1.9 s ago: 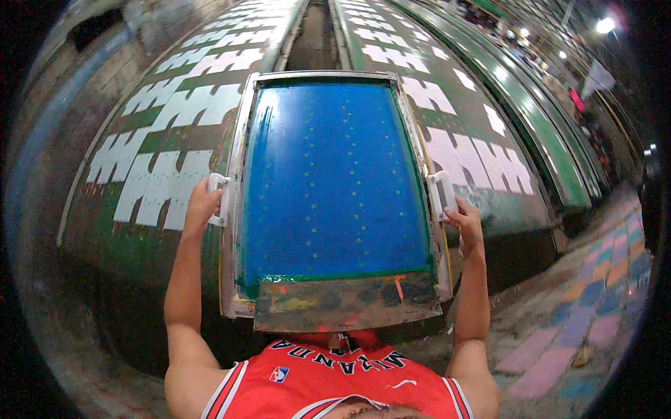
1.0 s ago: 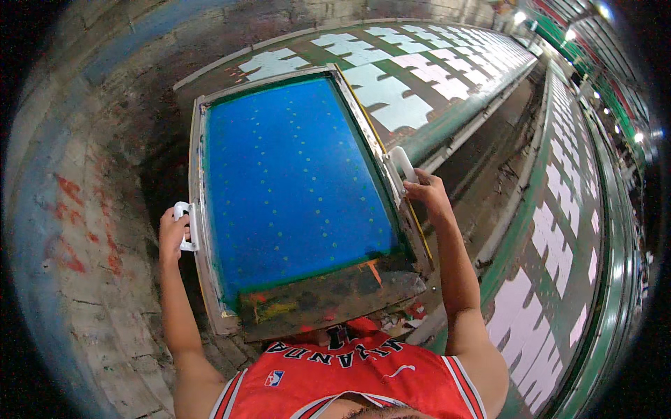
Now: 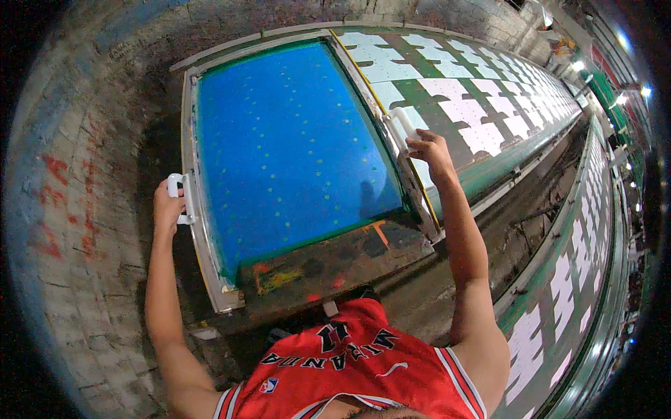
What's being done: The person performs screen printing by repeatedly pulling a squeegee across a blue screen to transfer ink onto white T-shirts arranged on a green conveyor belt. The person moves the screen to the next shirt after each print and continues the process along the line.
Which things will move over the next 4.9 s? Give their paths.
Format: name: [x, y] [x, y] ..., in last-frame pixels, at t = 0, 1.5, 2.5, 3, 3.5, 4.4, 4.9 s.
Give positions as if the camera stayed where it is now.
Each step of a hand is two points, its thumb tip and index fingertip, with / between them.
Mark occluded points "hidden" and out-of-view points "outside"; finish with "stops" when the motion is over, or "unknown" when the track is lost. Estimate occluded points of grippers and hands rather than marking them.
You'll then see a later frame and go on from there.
blue printing screen in metal frame: [294, 155] [385, 134] [380, 138] stops
paint-stained wooden squeegee: [333, 268] [427, 221] [442, 207] [433, 209] [432, 197] [432, 191] [441, 206]
left hand: [184, 198]/[179, 179] [297, 183]/[288, 166] [306, 172]/[292, 155] [311, 171]/[298, 152] [310, 169]/[299, 146] stops
right hand: [408, 139]/[416, 131] [458, 139]/[455, 137] [458, 213]/[448, 193] [457, 217]/[442, 202] [444, 201]/[438, 187] [439, 197]/[438, 191] [446, 212]/[442, 202]

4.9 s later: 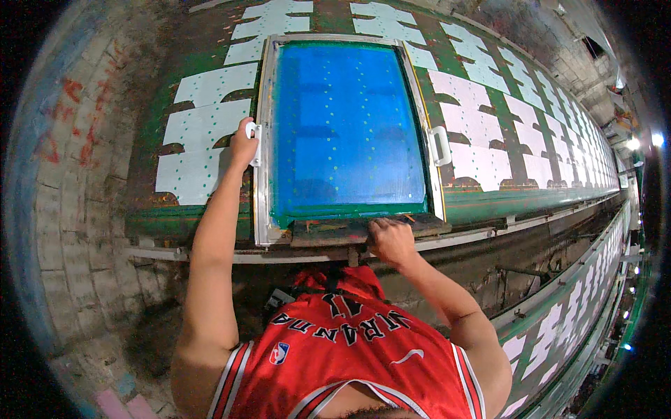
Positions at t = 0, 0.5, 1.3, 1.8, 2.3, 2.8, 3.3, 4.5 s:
blue printing screen in metal frame: [346, 132] [345, 127] [337, 130] [338, 128] [344, 135] [347, 132] [341, 130] [360, 120]
paint-stained wooden squeegee: [369, 229] [364, 173] [349, 58] [350, 50] [359, 125] [359, 228] [352, 231] [353, 232]
left hand: [253, 140]/[251, 119] [255, 145]/[250, 122] [254, 149]/[250, 127] [253, 149]/[249, 127] [252, 146]/[248, 123] [252, 140]/[245, 118] [247, 139]/[238, 136] [235, 126]/[231, 128]
right hand: [371, 238]/[372, 225] [369, 182]/[370, 175] [352, 62]/[353, 59] [355, 51]/[356, 50] [365, 127]/[368, 125] [362, 234]/[362, 226] [416, 212]/[416, 189] [444, 157]/[448, 150]

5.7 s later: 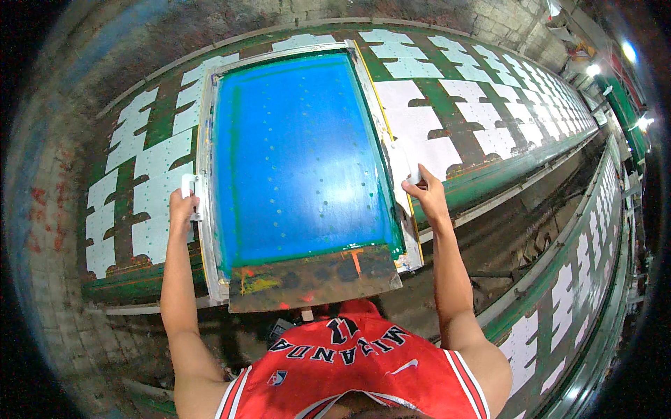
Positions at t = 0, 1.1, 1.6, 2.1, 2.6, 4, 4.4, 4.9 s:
blue printing screen in metal frame: [302, 162] [391, 123] [400, 132] [407, 133] [409, 136] [405, 136] [403, 139] [399, 136]
paint-stained wooden squeegee: [315, 279] [416, 210] [430, 216] [437, 215] [439, 213] [431, 188] [397, 120] [379, 75]
left hand: [195, 201]/[192, 194] [301, 157]/[295, 154] [318, 163]/[311, 165] [331, 162]/[324, 165] [334, 167]/[327, 167] [339, 160]/[331, 143] [340, 164]/[331, 146] [342, 167]/[331, 147]
right hand: [403, 185]/[419, 167] [464, 133]/[462, 128] [470, 144]/[467, 140] [474, 143]/[471, 141] [472, 148]/[474, 144] [437, 199]/[434, 183] [401, 127]/[401, 119] [384, 78]/[383, 74]

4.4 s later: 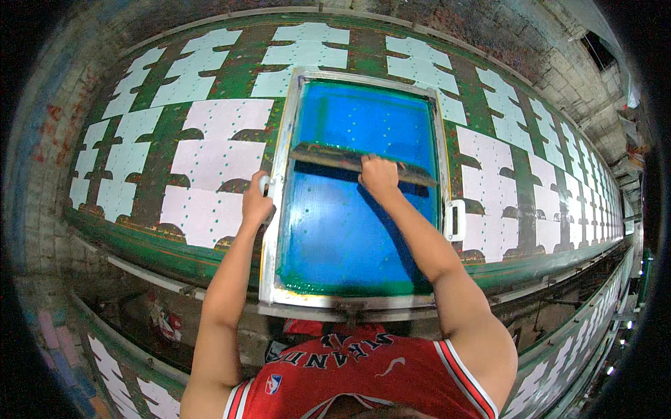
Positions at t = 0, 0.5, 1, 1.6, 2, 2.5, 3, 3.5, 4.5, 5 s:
blue printing screen in metal frame: [359, 191] [356, 186] [359, 189] [365, 192] [365, 186] [370, 190] [428, 185] [472, 212] [530, 233] [540, 234]
paint-stained wooden squeegee: [364, 164] [373, 98] [374, 101] [370, 238] [358, 295] [355, 290] [408, 297] [448, 311] [502, 313] [519, 310]
left hand: [266, 196]/[264, 172] [264, 201]/[261, 175] [264, 201]/[262, 175] [264, 195]/[262, 167] [263, 189]/[259, 172] [260, 188]/[259, 184] [289, 177]/[288, 173] [351, 200]/[346, 192] [457, 214]/[453, 209] [478, 227]/[474, 222]
right hand: [365, 175]/[369, 165] [378, 103]/[380, 97] [379, 105]/[382, 101] [371, 244]/[376, 238] [363, 307]/[362, 292] [452, 229]/[461, 226] [498, 226]/[499, 216] [527, 255]/[531, 244] [557, 271]/[560, 262] [564, 264]/[565, 255]

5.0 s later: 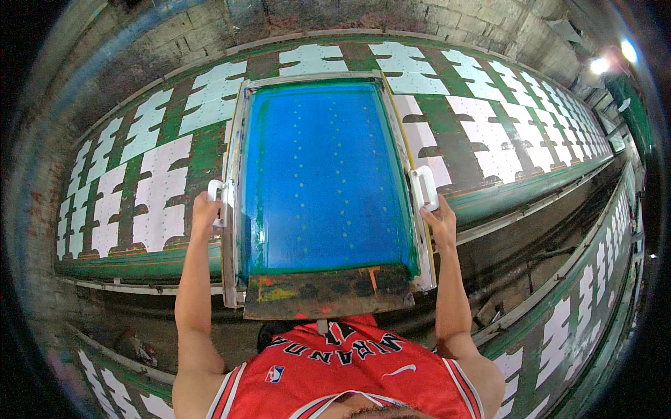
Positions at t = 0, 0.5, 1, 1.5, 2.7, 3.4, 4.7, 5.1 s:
blue printing screen in metal frame: [323, 182] [308, 178] [354, 144] [389, 138] [398, 144] [401, 146] [395, 156] [396, 156]
paint-stained wooden squeegee: [328, 293] [314, 288] [368, 245] [408, 230] [418, 233] [421, 232] [424, 219] [423, 223]
left hand: [219, 201]/[217, 198] [209, 198]/[209, 197] [248, 169]/[247, 166] [295, 167]/[289, 168] [310, 175]/[304, 172] [317, 173]/[310, 172] [318, 169]/[311, 155] [321, 167]/[317, 155]
right hand: [421, 210]/[430, 196] [408, 204]/[417, 190] [445, 155]/[447, 149] [465, 159]/[463, 154] [473, 165]/[472, 160] [473, 164]/[473, 160] [440, 224]/[432, 213] [439, 224]/[435, 218]

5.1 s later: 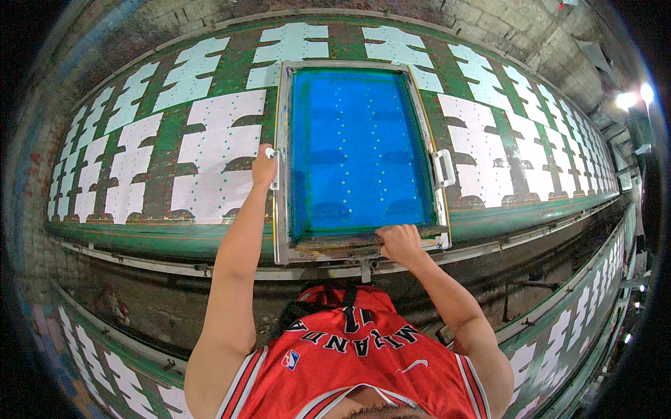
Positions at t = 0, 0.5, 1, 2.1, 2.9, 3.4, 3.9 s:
paint-stained wooden squeegee: [367, 239] [357, 180] [354, 97] [366, 123] [369, 247] [365, 248] [362, 251]
left hand: [271, 159]/[269, 145] [272, 153]/[270, 148] [271, 160]/[267, 153] [272, 161]/[268, 153] [272, 159]/[266, 146] [268, 164]/[258, 151] [265, 162]/[255, 166]
right hand: [385, 245]/[383, 236] [367, 189]/[369, 184] [361, 102]/[363, 100] [376, 125]/[376, 124] [381, 258]/[379, 243] [411, 242]/[402, 222] [440, 188]/[444, 176]

